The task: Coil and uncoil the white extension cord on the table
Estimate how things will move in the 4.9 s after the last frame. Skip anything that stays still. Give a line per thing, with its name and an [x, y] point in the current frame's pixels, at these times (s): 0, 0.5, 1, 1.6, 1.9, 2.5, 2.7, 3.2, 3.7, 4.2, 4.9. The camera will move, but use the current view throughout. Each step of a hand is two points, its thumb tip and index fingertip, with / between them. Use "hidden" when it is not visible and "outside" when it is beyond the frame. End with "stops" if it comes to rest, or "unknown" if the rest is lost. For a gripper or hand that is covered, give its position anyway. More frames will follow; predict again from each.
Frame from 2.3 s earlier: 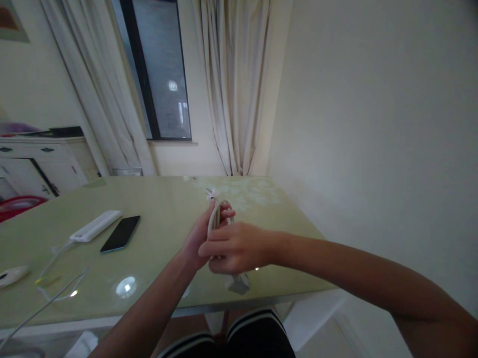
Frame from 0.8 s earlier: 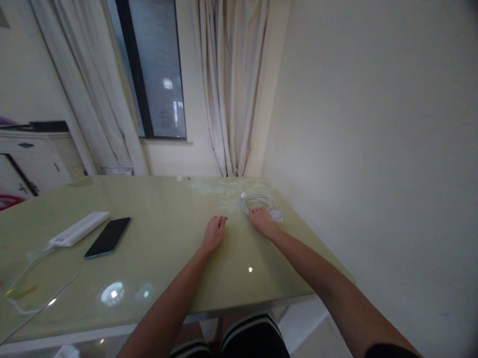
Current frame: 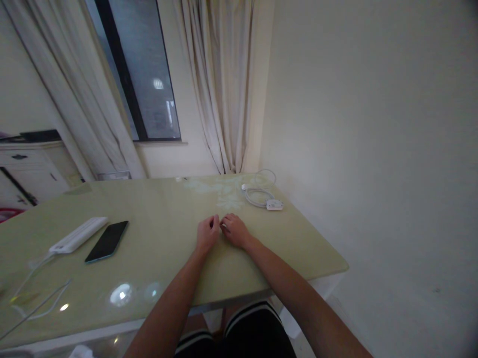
white extension cord: [262, 195] [262, 198] [250, 206] [225, 206] [223, 223] [218, 232] [220, 233] [213, 231] [211, 231] [203, 225] [216, 208]
left hand: [217, 215]/[217, 227] [217, 215]/[214, 228] [217, 216]/[220, 227] [209, 210]/[211, 217] [195, 214]/[194, 217] [193, 213]/[193, 214] [195, 213]/[196, 214] [204, 213]/[206, 212] [194, 213]/[195, 214] [185, 211]/[189, 211] [190, 209]/[196, 210]
right hand: [221, 226]/[220, 226] [244, 204]/[247, 194] [240, 213]/[240, 211] [221, 216]/[219, 211] [245, 207]/[248, 207] [240, 210]/[242, 208] [250, 206]/[258, 202] [221, 228]/[208, 218] [226, 232]/[213, 232] [214, 249]/[211, 228] [253, 199]/[244, 199]

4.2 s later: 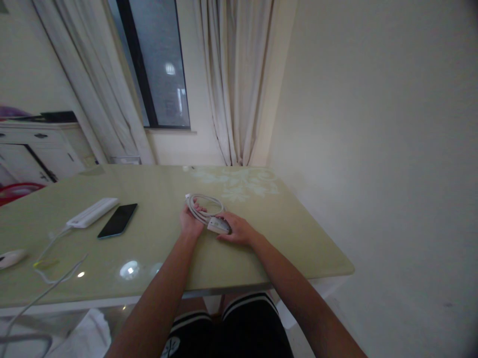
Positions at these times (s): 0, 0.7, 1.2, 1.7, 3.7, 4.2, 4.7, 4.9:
white extension cord: [208, 215] [224, 199] [240, 196] [253, 208] [299, 224] [231, 349] [238, 160] [243, 169]
right hand: [217, 239]/[216, 218] [261, 193]/[251, 193] [288, 193]/[279, 190] [375, 176]/[360, 169] unknown

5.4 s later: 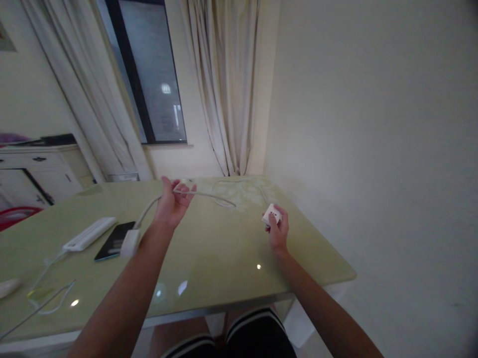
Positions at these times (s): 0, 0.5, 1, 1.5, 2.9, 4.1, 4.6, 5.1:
white extension cord: [228, 197] [225, 205] [219, 199] [217, 208] [216, 215] [213, 218] stops
left hand: [163, 171]/[177, 182] [194, 195]/[196, 202] [196, 238]/[195, 239] [229, 221]/[230, 219] [202, 218]/[220, 220] [235, 231]/[227, 228] [226, 224]/[220, 225] [218, 224]/[212, 226]
right hand: [270, 214]/[274, 208] [267, 215]/[269, 209] [263, 216]/[267, 209] [227, 216]/[232, 209] [237, 214]/[230, 213] [234, 213]/[230, 225] [228, 220]/[228, 208] [229, 230]/[222, 215]

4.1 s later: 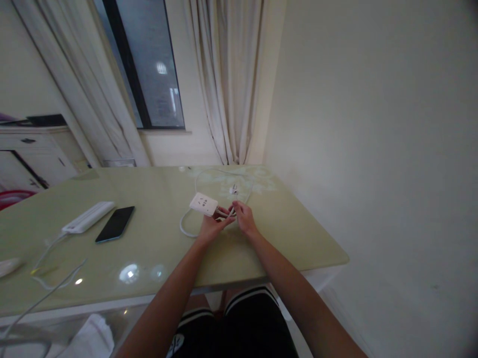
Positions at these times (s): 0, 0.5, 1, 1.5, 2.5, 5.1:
white extension cord: [214, 204] [211, 203] [212, 201] [213, 203] [216, 212] [223, 181]
left hand: [235, 217]/[227, 214] [226, 210]/[220, 211] [219, 209]/[213, 212] [220, 214]/[214, 216] [210, 203]/[208, 213] [201, 187]/[201, 189]
right hand: [235, 200]/[230, 211] [229, 206]/[228, 194] [229, 216]/[222, 201] [233, 219]/[221, 200] [216, 231]/[211, 225] [244, 169]/[245, 176]

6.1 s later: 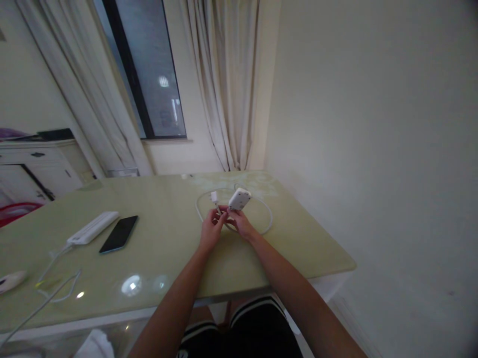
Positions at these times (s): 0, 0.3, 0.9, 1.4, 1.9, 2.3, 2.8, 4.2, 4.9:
white extension cord: [237, 202] [237, 199] [234, 204] [231, 204] [230, 206] [229, 206] [228, 207] [229, 227] [223, 208]
left hand: [226, 213]/[222, 212] [230, 218]/[225, 219] [230, 224]/[230, 224] [222, 218]/[221, 220] [219, 214]/[218, 218] [216, 214]/[215, 218] [205, 213]/[205, 213] [145, 209]/[147, 220] [63, 185]/[79, 175]
right hand: [226, 211]/[219, 210] [230, 204]/[223, 216] [231, 204]/[235, 216] [228, 209]/[226, 209] [222, 215]/[220, 210] [221, 224]/[217, 209] [225, 221]/[215, 219] [296, 235]/[291, 238] [306, 154]/[303, 154]

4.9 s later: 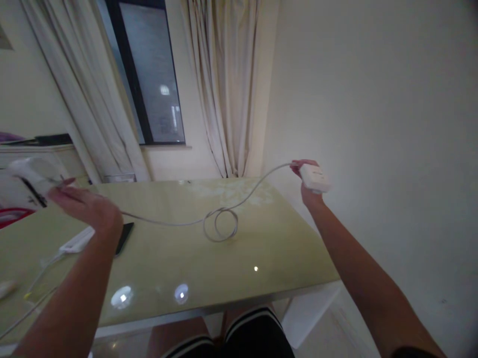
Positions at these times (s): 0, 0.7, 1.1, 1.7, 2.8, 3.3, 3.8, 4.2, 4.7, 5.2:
white extension cord: [220, 216] [214, 214] [214, 215] [215, 216] [212, 218] [209, 214] [214, 234] [236, 232] [238, 224] [228, 228]
left hand: [64, 192]/[80, 182] [226, 215]/[226, 209] [229, 224]/[223, 225] [222, 215]/[222, 216] [228, 224]/[224, 226] [224, 215]/[220, 216] [212, 207]/[214, 213] [174, 203]/[168, 207] [164, 201]/[166, 206] [197, 221]/[195, 231]
right hand: [299, 164]/[297, 164] [224, 215]/[221, 222] [223, 216]/[222, 226] [227, 213]/[222, 219] [230, 212]/[231, 212] [226, 225]/[223, 212] [224, 234]/[218, 230] [297, 216]/[291, 221] [285, 185]/[280, 188] [260, 200]/[258, 203]

